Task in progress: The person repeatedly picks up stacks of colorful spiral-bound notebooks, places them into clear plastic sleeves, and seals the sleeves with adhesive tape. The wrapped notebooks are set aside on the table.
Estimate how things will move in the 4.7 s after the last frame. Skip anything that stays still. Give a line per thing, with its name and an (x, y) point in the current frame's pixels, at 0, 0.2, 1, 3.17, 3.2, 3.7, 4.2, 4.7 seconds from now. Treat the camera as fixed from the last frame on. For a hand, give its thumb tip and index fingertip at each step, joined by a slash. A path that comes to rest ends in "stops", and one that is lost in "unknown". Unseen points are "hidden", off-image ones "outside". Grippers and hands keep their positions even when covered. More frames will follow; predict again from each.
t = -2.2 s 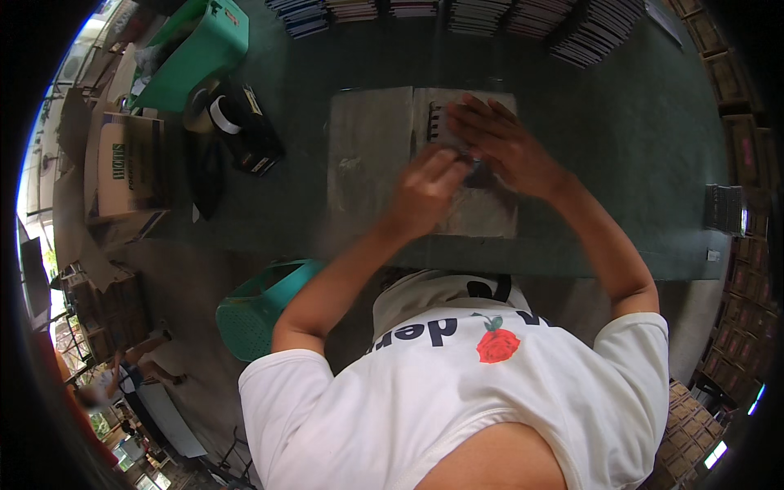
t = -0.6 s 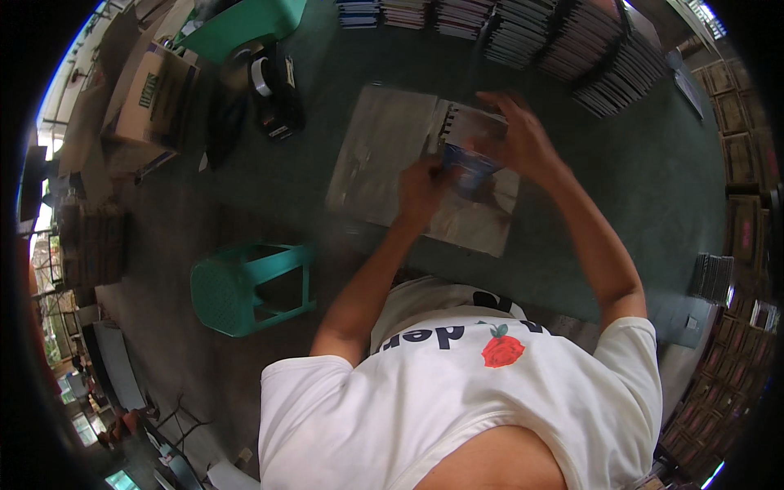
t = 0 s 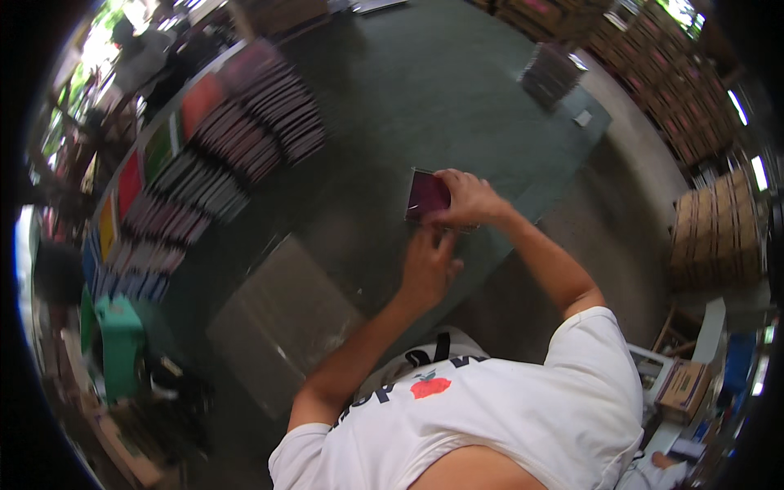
plastic-wrapped notebook pack with purple cover: (431, 197) (486, 160) (551, 53) (575, 57) stops
stack of spiral notebooks with blue cover: hidden hidden hidden (239, 278) (252, 288) (229, 275) (259, 282) (257, 290)
yellow spiral notebook: hidden hidden hidden (240, 249) (247, 255) (224, 248) (246, 224) hidden
pink spiral notebook: hidden hidden hidden (154, 181) (186, 205) (250, 249) (273, 227) hidden
yellow spiral notebook: hidden hidden hidden (108, 226) (108, 226) (106, 222) (268, 264) (255, 279)
pink spiral notebook: hidden hidden hidden (118, 193) (118, 193) (118, 193) (140, 171) (277, 261)
left hand: (457, 266)/(456, 235) (483, 280)/(487, 264) (484, 259)/(481, 253) (171, 221)/(170, 210) (194, 241)/(193, 230) (107, 244)/(101, 230) (161, 195)/(168, 179) (218, 252)/(230, 240)
right hand: (433, 226)/(442, 171) (497, 193)/(503, 144) (542, 56)/(553, 34) (238, 234)/(240, 235) (240, 227)/(242, 230) (243, 220)/(241, 227) (265, 258)/(266, 247) (270, 228)/(258, 228)

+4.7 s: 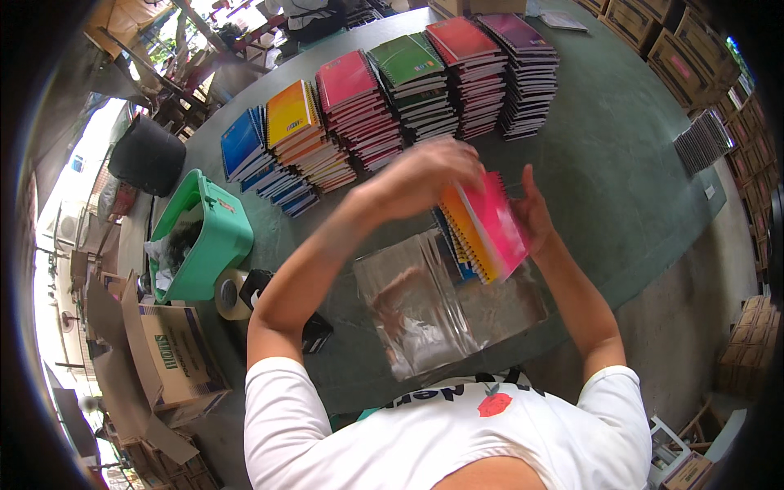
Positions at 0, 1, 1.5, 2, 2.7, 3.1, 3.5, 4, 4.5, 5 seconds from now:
stack of spiral notebooks with blue cover: (461, 247) (559, 194) (550, 191) (563, 206) (530, 291) (427, 304) (436, 320) (465, 312) (445, 280) (447, 283)
yellow spiral notebook: (467, 235) (553, 228) (541, 218) hidden hidden hidden hidden hidden hidden hidden
pink spiral notebook: (494, 224) (575, 227) (568, 228) hidden hidden hidden hidden hidden hidden hidden
green spiral notebook: (407, 59) (549, 179) (529, 141) (539, 157) hidden hidden hidden hidden hidden hidden
red spiral notebook: (462, 40) (522, 85) (555, 182) (553, 167) hidden hidden hidden hidden hidden hidden
green spiral notebook: hidden (433, 48) (433, 53) (575, 208) (490, 261) hidden hidden hidden hidden hidden
purple spiral notebook: (514, 33) (514, 33) (514, 33) (518, 32) (556, 282) hidden hidden hidden hidden hidden
left hand: (449, 193)/(476, 184) (522, 123)/(522, 109) (400, 73)/(401, 62) (531, 45)/(527, 35) (509, 302)/(532, 263) (449, 328)/(400, 291) (448, 339)/(400, 297) (459, 322)/(435, 291) (470, 315)/(447, 291) (486, 316)/(464, 304)
right hand: (508, 190)/(479, 187) (578, 162)/(550, 171) (562, 167)/(541, 168) (573, 185)/(548, 185) (541, 250)/(517, 245) (439, 349)/(437, 271) (442, 353)/(440, 280) (461, 325)/(464, 281) (449, 299)/(480, 298) (465, 264)/(491, 281)

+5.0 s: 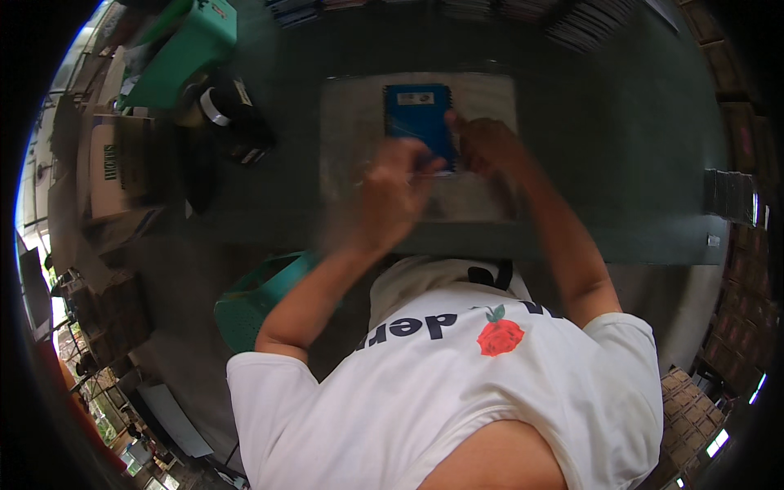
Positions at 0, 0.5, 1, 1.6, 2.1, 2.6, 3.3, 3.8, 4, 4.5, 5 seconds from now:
clear plastic sleeve: (419, 149) (414, 149) (417, 147) (417, 147) (405, 150) (407, 154) (421, 148) (426, 150) (424, 147) (434, 133) (435, 132)
left hand: (449, 177)/(428, 155) (487, 201)/(482, 198) (470, 206)/(474, 199) (456, 199)/(454, 192) (448, 61)/(448, 45) (381, 98)/(393, 93) (415, 156)/(409, 154) (434, 159)/(427, 157) (436, 155)/(427, 155) (220, 141)/(234, 151) (230, 145)/(231, 153)
right hand: (447, 114)/(468, 152) (544, 142)/(535, 172) (477, 165)/(497, 177) (486, 149)/(487, 164) (417, 172)/(420, 167) (421, 177)/(414, 136) (425, 173)/(416, 105) (400, 108)/(393, 56) (446, 123)/(415, 89) (444, 139)/(437, 126) (444, 147)/(429, 102)

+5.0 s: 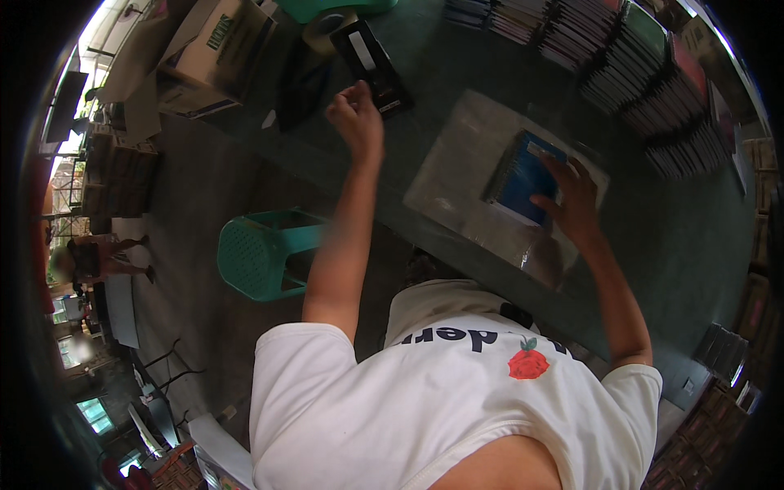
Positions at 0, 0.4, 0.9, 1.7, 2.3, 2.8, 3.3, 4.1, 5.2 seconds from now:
left hand: (364, 86)/(355, 93) (375, 81)/(369, 91) (341, 79)/(341, 88) (363, 75)/(351, 77) (373, 56)/(368, 57) (376, 82)/(373, 78) (372, 85)/(373, 83) (378, 101)/(381, 105) (515, 165)/(501, 134)
right hand: (536, 199)/(546, 158) (532, 198)/(545, 155) (530, 198)/(546, 154) (530, 201)/(547, 157) (532, 203)/(548, 160) (533, 201)/(547, 158) (534, 203)/(548, 159) (531, 200)/(546, 158) (532, 198)/(572, 159)

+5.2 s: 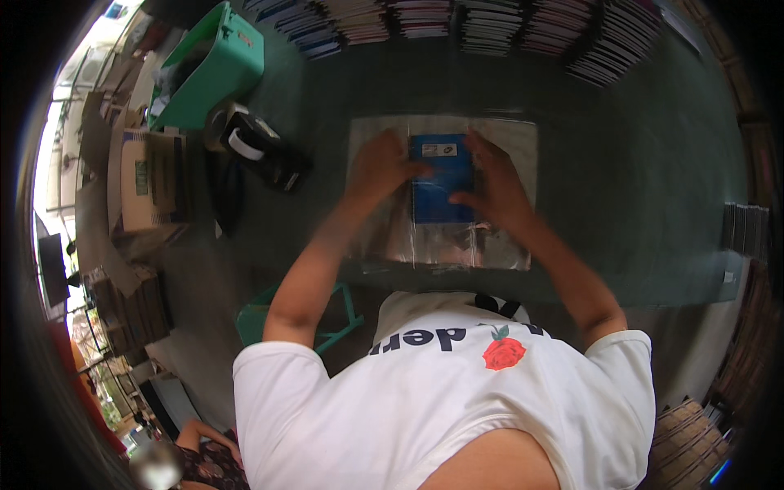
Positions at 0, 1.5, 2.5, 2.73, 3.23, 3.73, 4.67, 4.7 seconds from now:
stack of spiral notebooks with blue cover: (442, 178) (473, 175) (471, 176) (465, 172) (463, 169) (480, 177) (484, 159) (482, 154)
clear plastic sleeve: (442, 186) (471, 183) (470, 183) (464, 180) (464, 178) (479, 182) (478, 166) (477, 163)
left hand: (424, 173)/(399, 148) (457, 165)/(464, 135) (275, 160)/(269, 162) (260, 161)/(269, 171) (420, 160)/(408, 169) (461, 187)/(444, 172) (468, 197)/(441, 128) (471, 194)/(440, 122)
right hand: (455, 196)/(476, 135) (484, 192)/(505, 144) (500, 198)/(489, 187) (495, 197)/(484, 186) (501, 207)/(481, 188) (486, 206)/(490, 183) (473, 183)/(500, 137) (469, 177)/(498, 134)

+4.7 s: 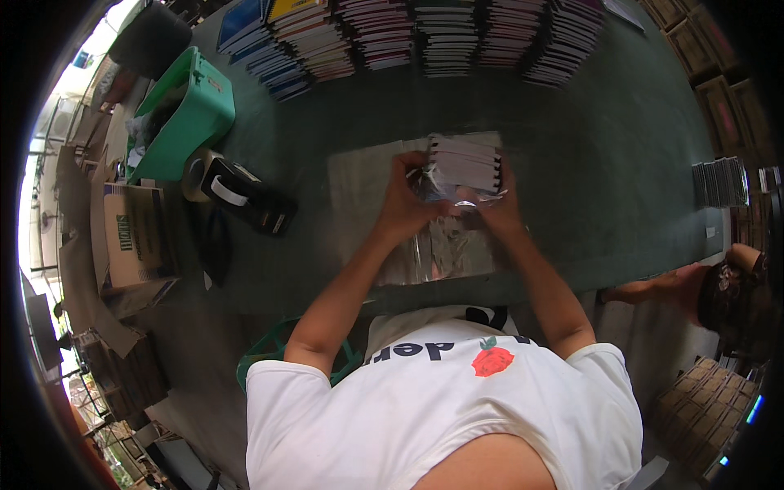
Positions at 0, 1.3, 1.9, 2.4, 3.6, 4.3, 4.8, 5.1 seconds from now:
stack of spiral notebooks with blue cover: (463, 170) (456, 199) (456, 196) (457, 202) (453, 198) (448, 197) (452, 206) (448, 195)
clear plastic sleeve: (459, 179) (455, 205) (454, 203) (454, 206) (450, 206) (446, 204) (450, 214) (448, 204)
left hand: (458, 210)/(419, 146) (441, 222)/(462, 189) (438, 200)/(443, 195) (430, 228)/(457, 215) (441, 190)/(455, 187) (421, 188)/(426, 184) (450, 191)/(458, 184) (451, 156)/(457, 131)
right hand: (455, 193)/(475, 149) (466, 228)/(478, 198) (468, 224)/(454, 206) (465, 229)/(452, 205) (460, 227)/(448, 206) (471, 224)/(460, 199) (468, 222)/(455, 200) (463, 226)/(455, 206)

